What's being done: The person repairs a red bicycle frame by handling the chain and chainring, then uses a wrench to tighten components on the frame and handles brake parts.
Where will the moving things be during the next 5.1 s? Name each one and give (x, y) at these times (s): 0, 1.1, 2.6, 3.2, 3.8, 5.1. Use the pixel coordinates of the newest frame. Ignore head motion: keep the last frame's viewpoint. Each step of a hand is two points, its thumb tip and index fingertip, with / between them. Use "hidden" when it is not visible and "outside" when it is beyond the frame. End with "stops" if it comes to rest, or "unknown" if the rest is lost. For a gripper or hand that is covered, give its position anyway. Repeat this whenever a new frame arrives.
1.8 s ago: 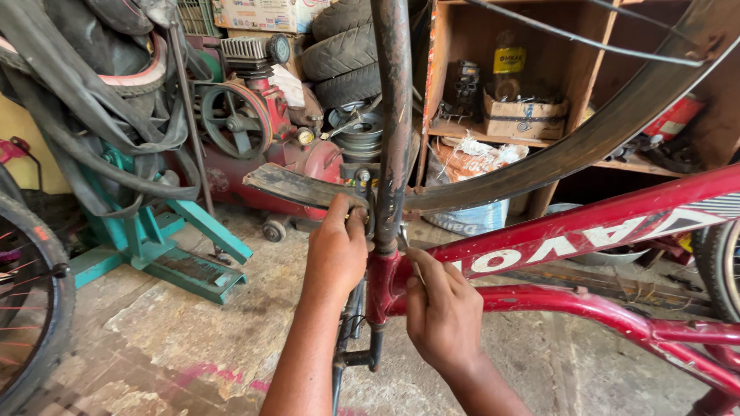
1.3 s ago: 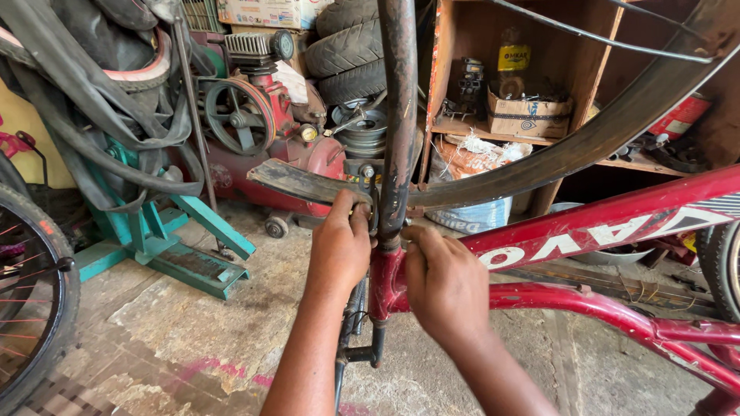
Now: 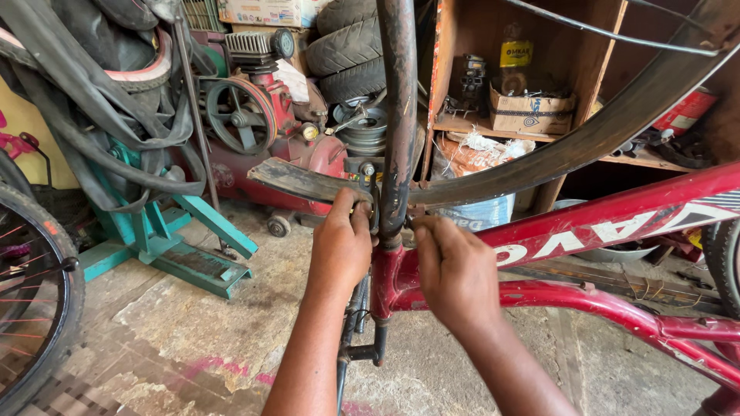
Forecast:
small silver wrench: (414, 224) (412, 228) (421, 247) (418, 223) (416, 250) (424, 252)
right hand: (422, 232)/(422, 228) (422, 243)/(418, 233) (433, 272)/(432, 253) (432, 227)/(431, 220) (420, 278)/(409, 267) (431, 284)/(419, 280)

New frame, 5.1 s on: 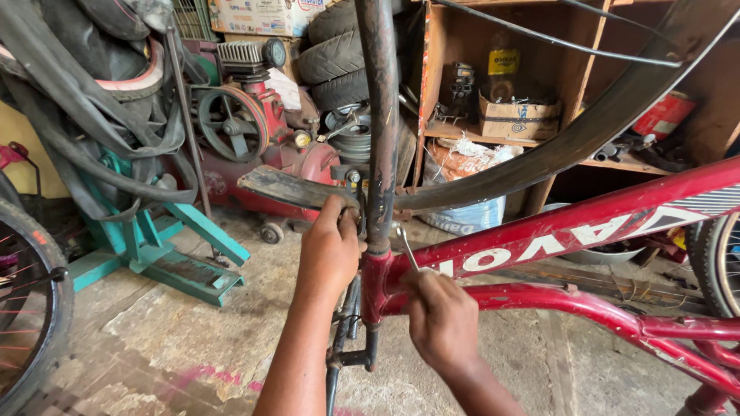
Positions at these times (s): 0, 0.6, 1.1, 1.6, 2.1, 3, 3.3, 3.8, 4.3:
small silver wrench: (412, 258) (403, 257) (403, 242) (400, 234) (407, 251) (409, 245) (407, 252) (399, 251) (380, 274)
black bicycle front fork with mudguard: (384, 141) (384, 141) (384, 141) (384, 141) (384, 141) (387, 113) (366, 108) (349, 124) (356, 141)
left hand: (352, 212)/(355, 213) (352, 212)/(353, 212) (352, 214)/(353, 213) (351, 214)/(352, 214) (351, 213)/(353, 212) (422, 116)/(384, 102) (407, 114)/(385, 86) (382, 138)/(343, 113) (302, 203)/(333, 234)
right hand: (419, 289)/(407, 285) (405, 286)/(392, 282) (416, 261)/(411, 254) (405, 247)/(403, 238) (414, 275)/(411, 258) (412, 261)/(400, 261) (400, 263)/(394, 264) (407, 266)/(403, 256) (385, 287)/(377, 289)

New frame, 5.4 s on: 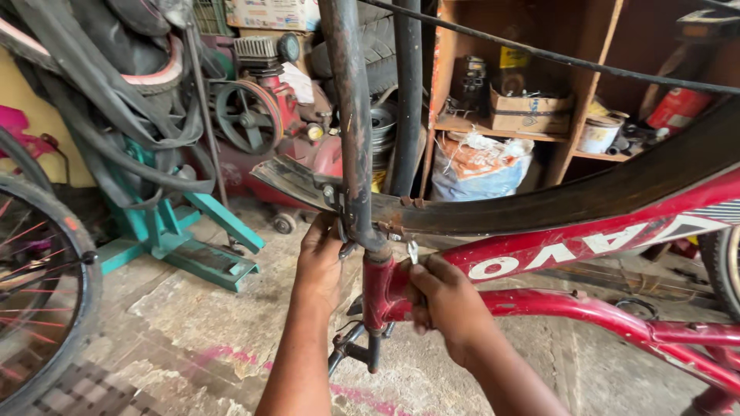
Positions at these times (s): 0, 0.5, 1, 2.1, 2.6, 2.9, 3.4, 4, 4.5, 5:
small silver wrench: (414, 257) (399, 248) (410, 252) (392, 254) (409, 247) (395, 252) (400, 249) (396, 253) (415, 249) (399, 253)
right hand: (415, 271)/(404, 272) (399, 254)/(394, 252) (415, 262)/(413, 255) (393, 262)/(379, 261) (410, 261)/(407, 256) (400, 262)/(390, 265) (407, 255)/(405, 252) (399, 260)/(390, 263) (421, 261)/(419, 257) (405, 260)/(396, 262)

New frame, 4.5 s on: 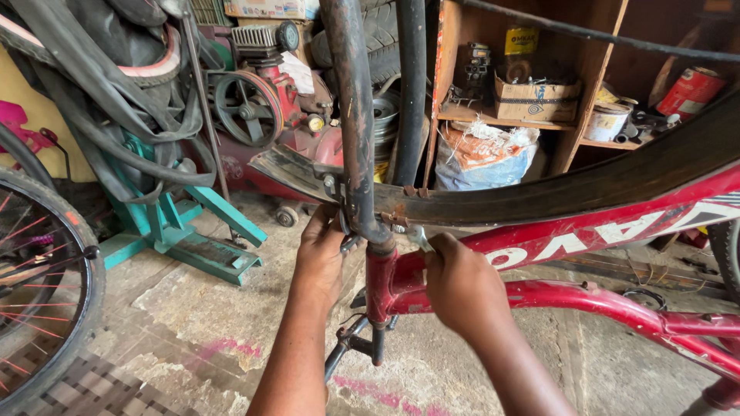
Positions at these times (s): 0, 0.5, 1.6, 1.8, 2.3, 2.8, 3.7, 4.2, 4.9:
small silver wrench: (423, 243) (406, 247) (399, 245) (399, 245) (407, 236) (405, 245) (401, 245) (394, 264) (409, 237)
right hand: (429, 255)/(426, 251) (413, 253)/(403, 256) (401, 247)/(390, 246) (402, 250)/(390, 248) (431, 245)/(430, 246) (410, 252)/(400, 254) (408, 256)/(400, 259) (400, 246)/(388, 245) (417, 251)/(412, 241)

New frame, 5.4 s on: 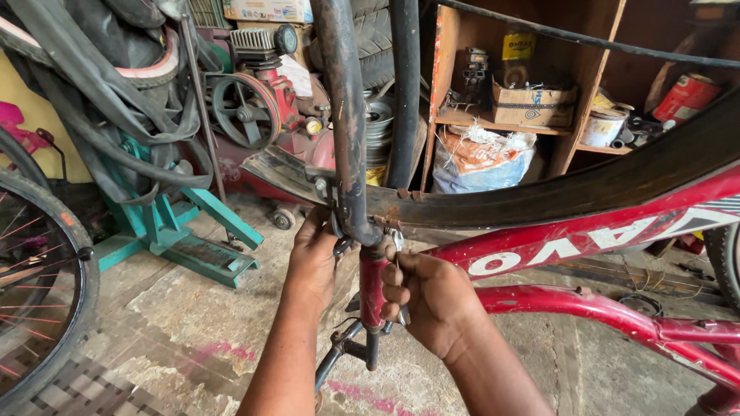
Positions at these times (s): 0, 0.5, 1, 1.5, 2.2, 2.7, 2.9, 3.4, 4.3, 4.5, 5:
small silver wrench: (399, 247) (391, 253) (398, 251) (406, 272) (402, 234) (397, 275) (396, 271) (406, 244) (408, 268) (406, 270) (398, 237)
right hand: (405, 257)/(390, 256) (396, 254)/(381, 252) (403, 250)/(394, 250) (409, 249)/(394, 254) (415, 248)/(413, 241) (399, 252)/(385, 254) (398, 250)/(387, 251) (417, 249)/(414, 254) (402, 236)/(395, 241) (403, 238)/(392, 241) (423, 242)/(421, 249)

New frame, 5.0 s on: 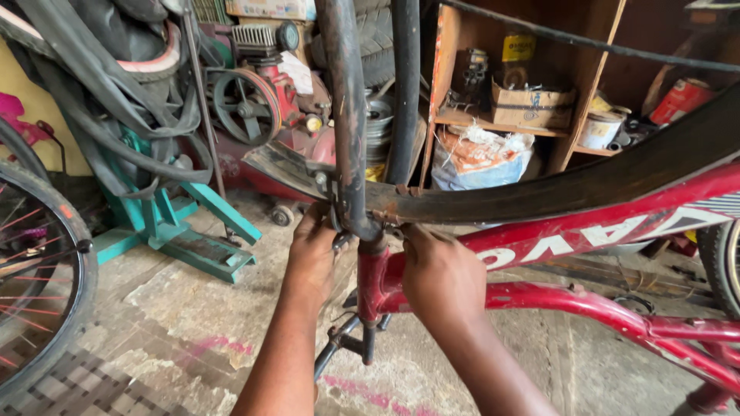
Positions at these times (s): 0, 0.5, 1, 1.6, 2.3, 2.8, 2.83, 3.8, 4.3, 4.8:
small silver wrench: (399, 231) (400, 269) (400, 230) (392, 256) (400, 267) (419, 241) (420, 241) (415, 231) stops
right hand: (423, 236)/(421, 243) (400, 240)/(389, 241) (410, 239)/(410, 231) (399, 250)/(384, 250) (402, 234)/(391, 237) (391, 234)/(392, 243) (394, 232)/(394, 241) (386, 224)/(402, 235) (386, 226)/(399, 233) (388, 228)/(393, 237)

